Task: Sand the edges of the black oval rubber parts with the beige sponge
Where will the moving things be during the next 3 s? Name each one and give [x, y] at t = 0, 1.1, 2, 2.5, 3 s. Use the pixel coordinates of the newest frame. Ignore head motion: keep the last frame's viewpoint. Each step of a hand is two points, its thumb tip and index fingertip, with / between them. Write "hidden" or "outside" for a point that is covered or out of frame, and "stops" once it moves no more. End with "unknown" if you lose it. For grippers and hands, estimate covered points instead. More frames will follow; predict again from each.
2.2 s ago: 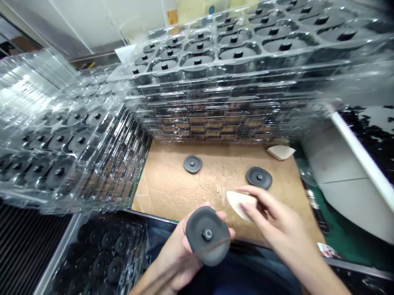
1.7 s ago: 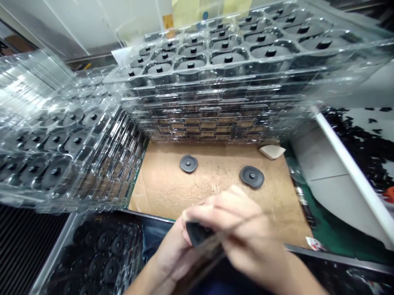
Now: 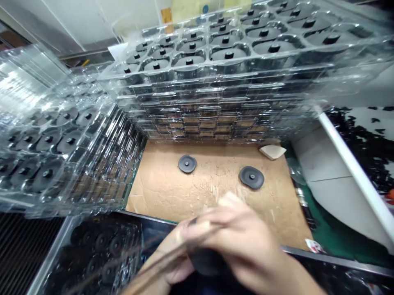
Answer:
black oval rubber part: [206, 255] [198, 219] [201, 247] [205, 242] [177, 240]
left hand: [215, 234]/[218, 226] [207, 242]/[173, 186] [215, 288]/[193, 189] [217, 283]/[196, 192] [176, 238]/[179, 254]
right hand: [212, 230]/[190, 233] [228, 202]/[219, 201] [215, 265]/[214, 257] [219, 257]/[221, 253] [197, 210]/[195, 208]

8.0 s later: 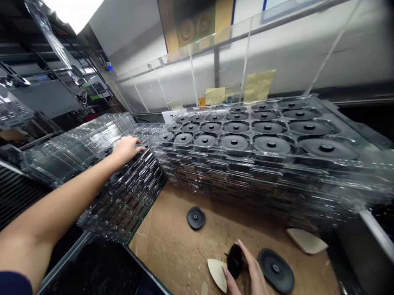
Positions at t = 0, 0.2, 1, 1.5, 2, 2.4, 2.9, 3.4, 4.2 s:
black oval rubber part: [235, 261] [232, 259] [163, 254] [165, 247] [165, 247] [166, 247] [164, 247] [166, 247] [167, 257]
beige wedge sponge: [217, 273] [217, 273] [215, 267] [176, 248] [173, 249] [171, 255] [167, 241] [183, 245] [155, 259]
left hand: [145, 144]/[142, 143] [149, 189]/[154, 186] [153, 255]/[164, 240] [160, 248]/[162, 237] [163, 248]/[163, 237] [164, 251]/[163, 237] [161, 247]/[163, 237] [161, 249]/[165, 236] [163, 265]/[171, 245]
right hand: [230, 264]/[239, 243] [226, 267]/[238, 243] [211, 276]/[213, 257] [176, 249]/[175, 246] [174, 250]/[170, 248] [173, 252]/[168, 250] [174, 237]/[170, 234] [181, 243]/[177, 240] [163, 264]/[156, 251]

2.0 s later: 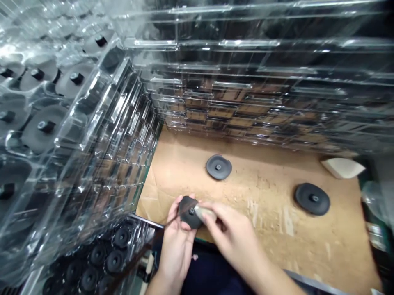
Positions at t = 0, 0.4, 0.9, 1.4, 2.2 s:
black oval rubber part: [190, 212] [191, 211] [189, 213] [193, 213] [213, 241]
beige wedge sponge: [204, 214] [205, 223] [196, 210] [221, 210] [222, 288]
left hand: [191, 217]/[181, 199] [193, 219]/[180, 199] [188, 219]/[181, 199] [190, 221]/[183, 197] [221, 264]/[208, 217]
right hand: [208, 216]/[199, 213] [207, 219]/[198, 217] [205, 203]/[195, 199] [218, 208]/[208, 203] [241, 289]/[213, 267]

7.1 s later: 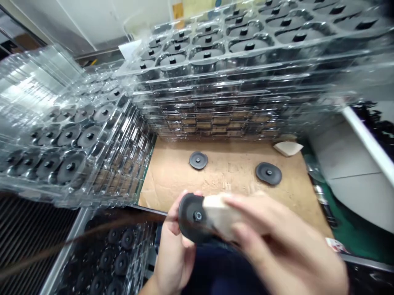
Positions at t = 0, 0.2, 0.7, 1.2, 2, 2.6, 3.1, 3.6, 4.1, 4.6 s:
black oval rubber part: [196, 218] [191, 219] [207, 222] [206, 218] [205, 216] [212, 227] [222, 237] [225, 236] [220, 216] [213, 205]
beige wedge sponge: [220, 216] [199, 244] [215, 206] [236, 230] [218, 232] [237, 231] [247, 228] [261, 226] [279, 222] [255, 221]
left hand: [193, 234]/[187, 196] [194, 225]/[189, 197] [211, 234]/[203, 198] [195, 229]/[203, 194] [201, 224]/[206, 194] [199, 231]/[209, 199] [216, 236]/[224, 218] [217, 240]/[218, 202] [218, 232]/[214, 193] [211, 227]/[212, 195]
right hand: [228, 223]/[215, 205] [204, 233]/[183, 226] [242, 221]/[219, 210] [239, 222]/[230, 215] [227, 227]/[207, 224] [240, 222]/[228, 215] [234, 225]/[216, 231] [252, 231]/[221, 226] [272, 218]/[259, 203] [233, 226]/[206, 212]

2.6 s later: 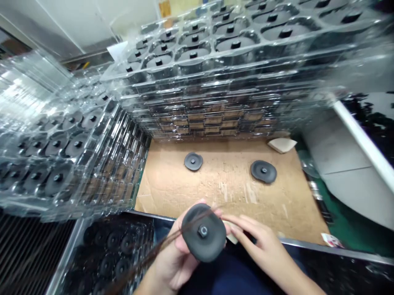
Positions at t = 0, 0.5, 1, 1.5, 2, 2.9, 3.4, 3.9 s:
black oval rubber part: [203, 233] [214, 242] [217, 241] [211, 222] [205, 209] [203, 213] [202, 215] [204, 222]
beige wedge sponge: [232, 232] [241, 230] [253, 228] [270, 224] [245, 226] [194, 229] [210, 217] [223, 207]
left hand: [189, 239]/[201, 203] [208, 242]/[217, 221] [208, 247]/[211, 206] [207, 240]/[205, 197] [201, 234]/[204, 199] unknown
right hand: [235, 223]/[223, 216] [224, 231]/[207, 238] [240, 239]/[210, 234] [264, 220]/[250, 206] [221, 234]/[195, 220] [207, 237]/[185, 235] [227, 210]/[219, 207] [236, 218]/[209, 213]

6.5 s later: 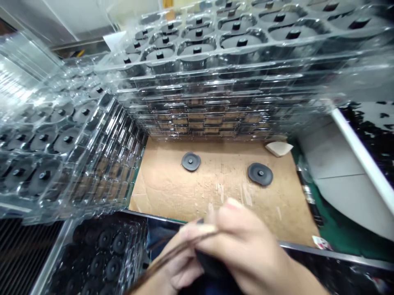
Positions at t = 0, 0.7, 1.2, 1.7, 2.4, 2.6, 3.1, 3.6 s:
black oval rubber part: [211, 258] [203, 236] outside outside outside [162, 279] [173, 265] [191, 203]
beige wedge sponge: hidden [230, 235] outside outside [221, 287] [226, 283] [227, 261] [199, 194]
left hand: [206, 223]/[215, 211] [191, 237]/[199, 215] outside/[181, 263] unknown
right hand: [223, 222]/[203, 220] [237, 242]/[222, 221] outside unknown

